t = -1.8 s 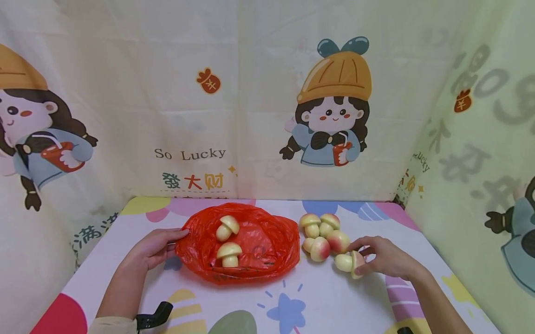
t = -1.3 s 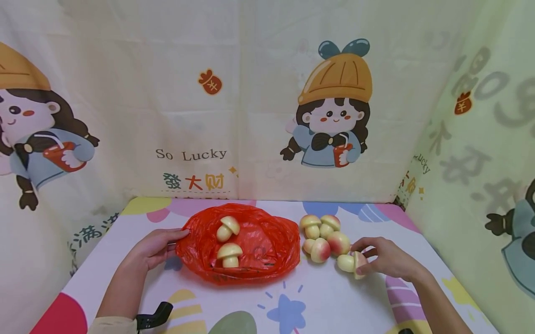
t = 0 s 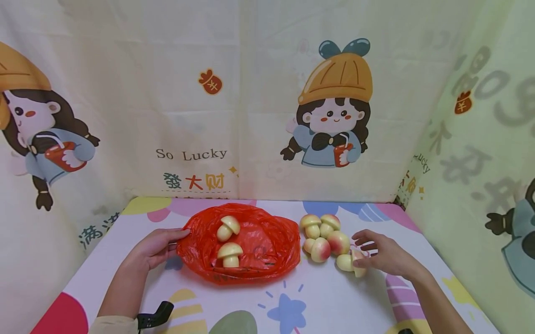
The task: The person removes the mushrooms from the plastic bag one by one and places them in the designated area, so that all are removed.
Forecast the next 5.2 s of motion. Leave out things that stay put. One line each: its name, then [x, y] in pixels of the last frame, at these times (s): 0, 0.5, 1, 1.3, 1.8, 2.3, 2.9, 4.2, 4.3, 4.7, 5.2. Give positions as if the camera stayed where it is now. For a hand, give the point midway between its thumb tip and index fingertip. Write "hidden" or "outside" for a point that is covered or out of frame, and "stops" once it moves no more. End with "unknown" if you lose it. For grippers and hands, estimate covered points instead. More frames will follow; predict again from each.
right hand: [354, 254] [349, 241] [335, 231] [322, 227] [294, 218] [266, 219] [239, 227] [222, 250] [221, 253] [222, 258] [221, 260]

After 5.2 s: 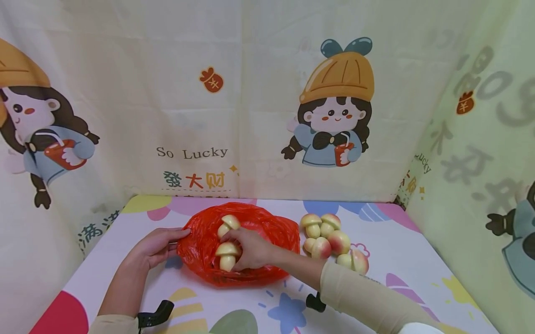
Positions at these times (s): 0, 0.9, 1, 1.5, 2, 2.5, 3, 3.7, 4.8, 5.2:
toy mushroom with pink-tipped cap: [227, 256] [227, 255] [227, 255] [233, 251] [238, 250] [243, 248] [247, 248] [254, 247] [278, 249] [288, 251]
right hand: [222, 259] [221, 259] [221, 259] [227, 254] [233, 252] [238, 250] [242, 250] [251, 250] [275, 251] [285, 254]

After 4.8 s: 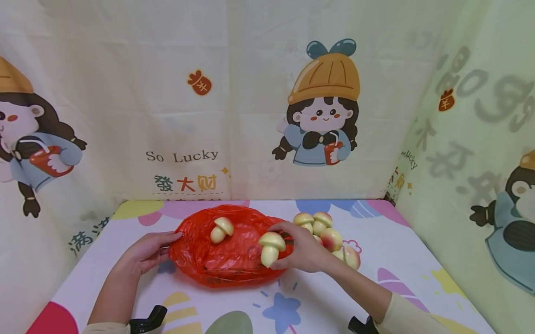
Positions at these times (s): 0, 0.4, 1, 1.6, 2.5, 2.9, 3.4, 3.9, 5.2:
toy mushroom with pink-tipped cap: [271, 248] [280, 250] [295, 255] [306, 268] [316, 273] [320, 273] stops
right hand: [267, 250] [277, 253] [291, 259] [303, 270] [314, 278] [319, 278] [322, 276] stops

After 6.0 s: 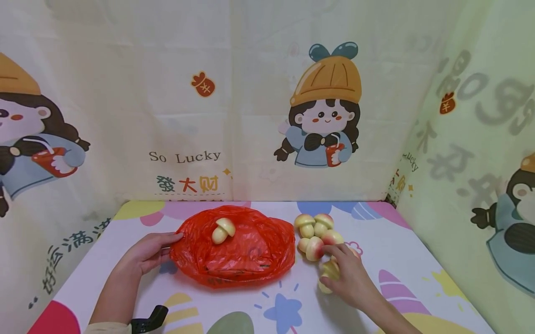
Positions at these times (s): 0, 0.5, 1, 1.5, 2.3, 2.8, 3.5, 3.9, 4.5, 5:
right hand: [321, 267] [314, 258] [299, 248] [283, 242] [256, 233] [245, 227] [228, 222] [222, 222] [217, 228] [215, 233]

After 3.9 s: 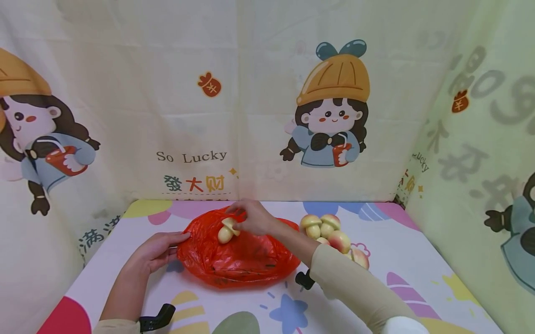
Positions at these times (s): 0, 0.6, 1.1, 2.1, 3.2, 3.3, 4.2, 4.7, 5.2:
toy mushroom with pink-tipped cap: [228, 230] [227, 230] [227, 231] [226, 230] [234, 227] [237, 226] [258, 229] [275, 237] [289, 248]
right hand: [227, 222] [223, 228] [221, 233] [221, 233] [229, 228] [232, 227] [254, 230] [272, 237] [286, 250]

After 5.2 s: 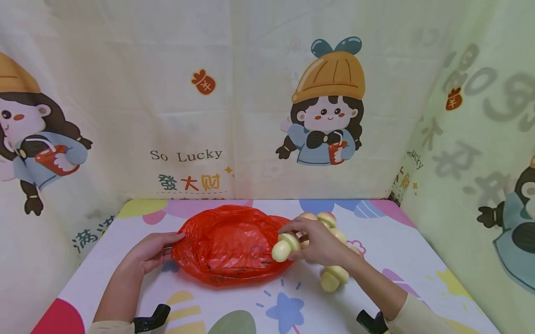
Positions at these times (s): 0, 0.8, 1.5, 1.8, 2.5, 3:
toy mushroom with pink-tipped cap: [285, 247] [302, 262] [305, 270] stops
right hand: [282, 248] [299, 263] [302, 272] [303, 273] [304, 275] [305, 271]

